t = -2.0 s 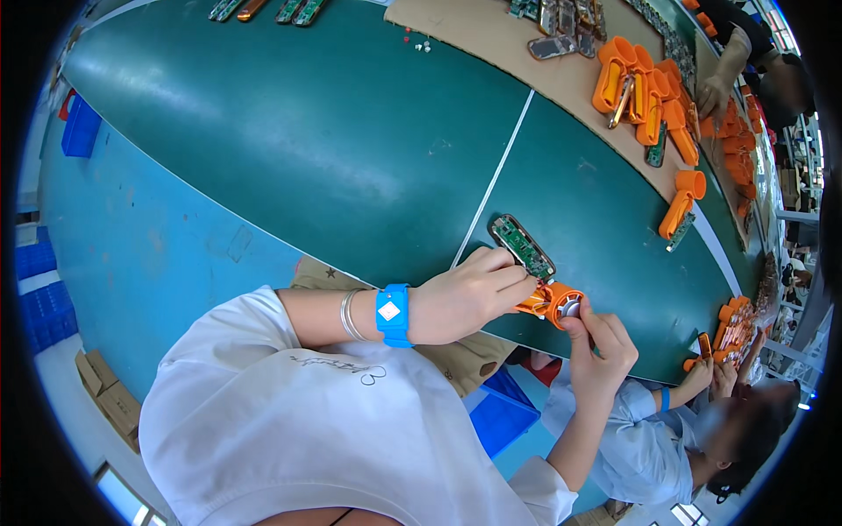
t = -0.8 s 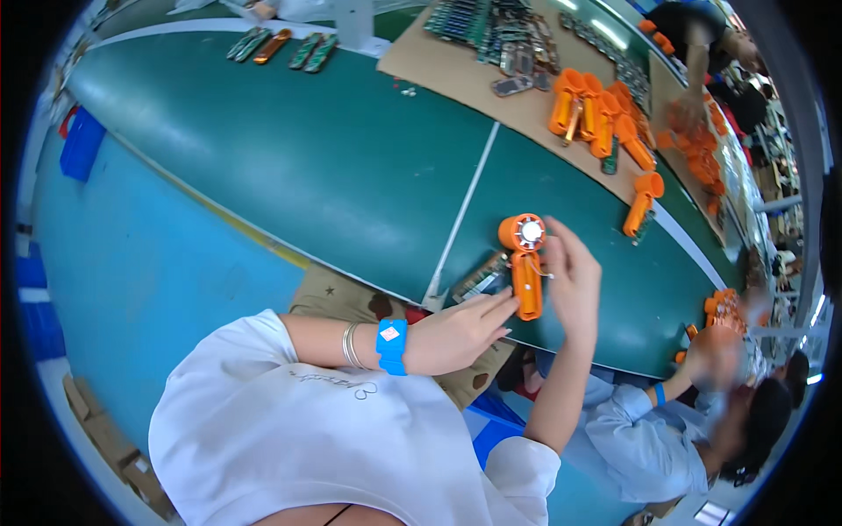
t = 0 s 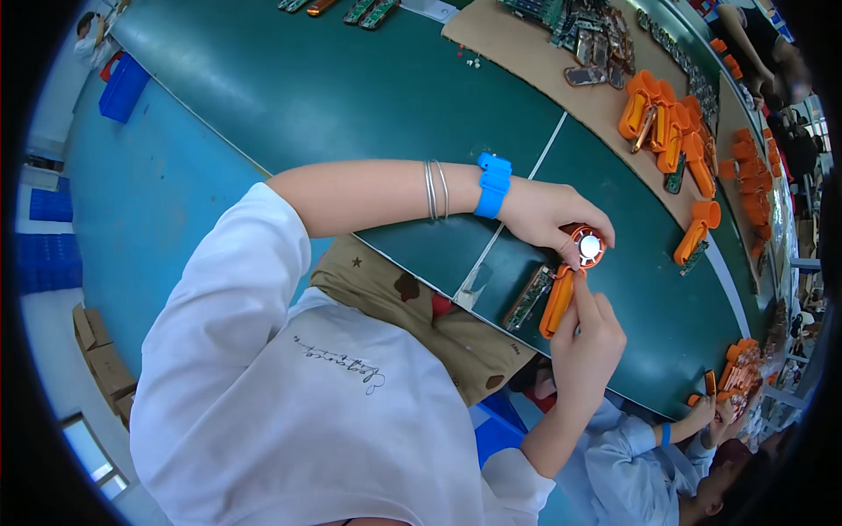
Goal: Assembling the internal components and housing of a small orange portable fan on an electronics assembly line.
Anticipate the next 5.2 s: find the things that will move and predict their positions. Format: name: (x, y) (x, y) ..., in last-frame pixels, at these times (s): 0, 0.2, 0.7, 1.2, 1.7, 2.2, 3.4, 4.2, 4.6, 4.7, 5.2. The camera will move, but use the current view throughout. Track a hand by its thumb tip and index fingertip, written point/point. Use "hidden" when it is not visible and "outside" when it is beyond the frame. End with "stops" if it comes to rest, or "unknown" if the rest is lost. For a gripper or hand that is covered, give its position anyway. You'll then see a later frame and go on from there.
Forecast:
copper cover with green circuit board: (529, 297) (529, 297) (529, 297) (529, 297) (529, 297) (529, 297) (529, 280) (531, 296) stops
left hand: (574, 268)/(607, 247) (576, 273)/(602, 257) (573, 280)/(601, 264) (572, 280)/(601, 265) (575, 278)/(603, 263) (576, 279)/(602, 264) (536, 284)/(559, 256) (537, 300)/(561, 266) (535, 300)/(560, 267) (534, 301)/(561, 267) (530, 306)/(562, 267)
right hand: (576, 308)/(579, 274) (578, 314)/(581, 278) (574, 327)/(581, 284) (571, 329)/(581, 284) (577, 327)/(580, 284) (576, 331)/(578, 287) (584, 288)/(584, 279) (560, 293)/(560, 292) stops

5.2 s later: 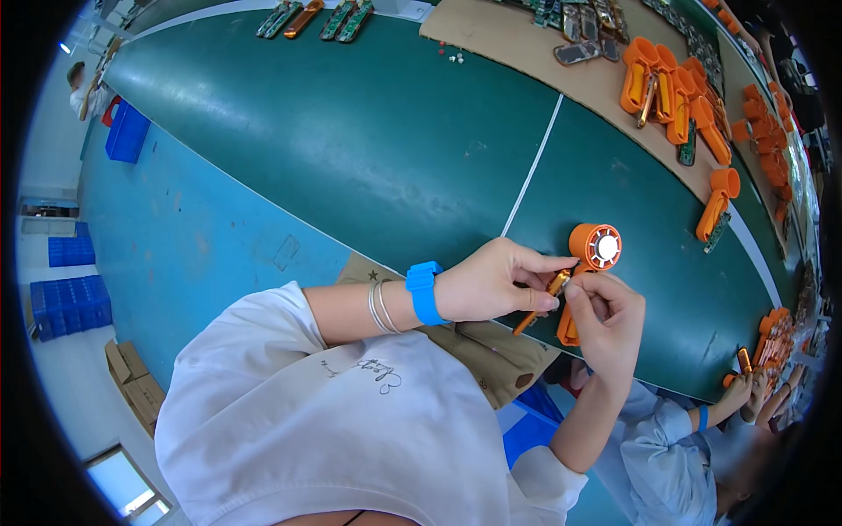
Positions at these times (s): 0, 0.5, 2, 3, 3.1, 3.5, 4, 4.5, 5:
copper cover with green circuit board: (543, 301) (543, 296) (543, 299) (537, 312) (541, 308) (552, 307) (618, 308) (589, 306) (587, 298)
left hand: (547, 305)/(577, 260) (550, 294)/(574, 254) (548, 302)/(576, 258) (555, 311)/(577, 273) (553, 309)/(578, 267) (570, 297)/(581, 266) (564, 286)/(581, 263) (564, 295)/(589, 273) (573, 260)/(593, 212)
right hand: (570, 289)/(570, 288) (606, 323)/(612, 301) (577, 286)/(578, 284) (570, 287)/(569, 285) (573, 287)/(573, 282) (525, 333)/(568, 313) (641, 321)/(631, 298) (578, 337)/(599, 316) (567, 323)/(593, 305)

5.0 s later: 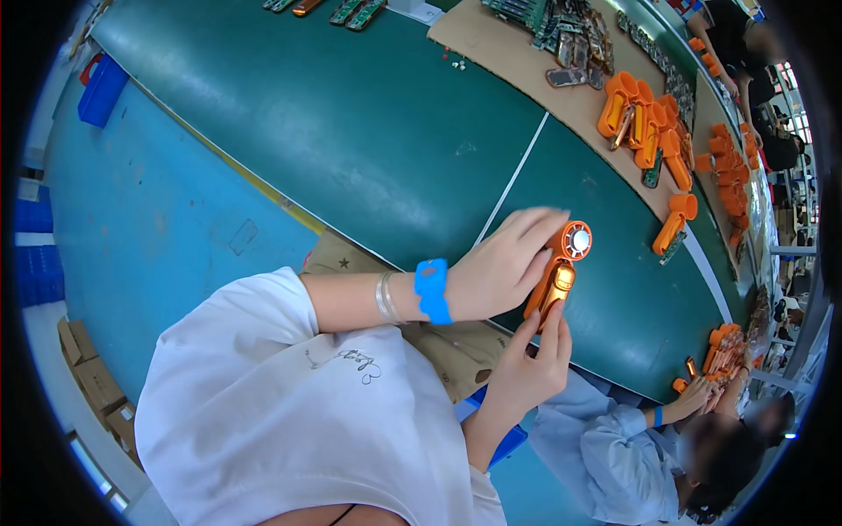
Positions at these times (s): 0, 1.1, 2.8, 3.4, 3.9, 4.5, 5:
orange handheld fan body with motor: (558, 267) (562, 277) (570, 286) (602, 358) (737, 322) hidden hidden
copper cover with green circuit board: (555, 295) (540, 301) (542, 316) (560, 358) hidden hidden hidden
left hand: (545, 259)/(567, 218) (556, 270)/(570, 227) (545, 340)/(567, 255) (539, 359)/(577, 323) (511, 329)/(553, 289) (463, 306)/(479, 298) (467, 310)/(478, 304)
right hand: (535, 317)/(559, 301) (514, 314)/(541, 304) (533, 342)/(552, 316) (592, 374)/(604, 326) (732, 323)/(725, 321) (724, 377)/(723, 381) (720, 377)/(715, 380)

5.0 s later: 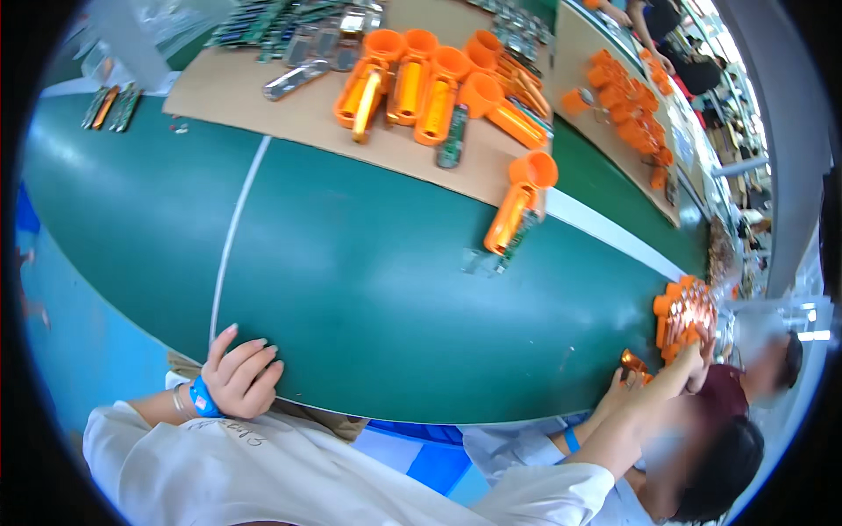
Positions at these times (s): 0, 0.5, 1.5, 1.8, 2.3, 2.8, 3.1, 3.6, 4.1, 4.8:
orange fan housing with empty grille: (518, 201) (518, 201) (518, 201) (544, 177) (406, 301) (223, 309) (203, 306) (203, 306) (203, 306) (222, 314)
green circuit board panel: (517, 241) (517, 241) (517, 241) (517, 241) (517, 241) (517, 241) (517, 241) (517, 241) (517, 241) (279, 270)
round orange motor module with wires: hidden hidden (628, 193) (549, 349) (425, 407) (327, 375) (338, 371) (321, 434) (303, 435) (288, 368)
left hand: (262, 373)/(273, 366) (274, 369)/(281, 364) (291, 384)/(300, 364) (548, 242)/(527, 176) (344, 298)/(391, 276) (208, 314)/(220, 286) (227, 373)/(226, 358) (267, 422)/(276, 408) (238, 411)/(237, 398) (203, 287)/(206, 277)
right hand: (693, 344)/(688, 347) (707, 287)/(699, 286) (628, 200)/(649, 179) (544, 357)/(579, 330) (427, 422)/(436, 404) (347, 403)/(329, 354) (312, 368)/(347, 333) (296, 431)/(318, 420) (264, 417)/(271, 405) (267, 371)/(258, 360)

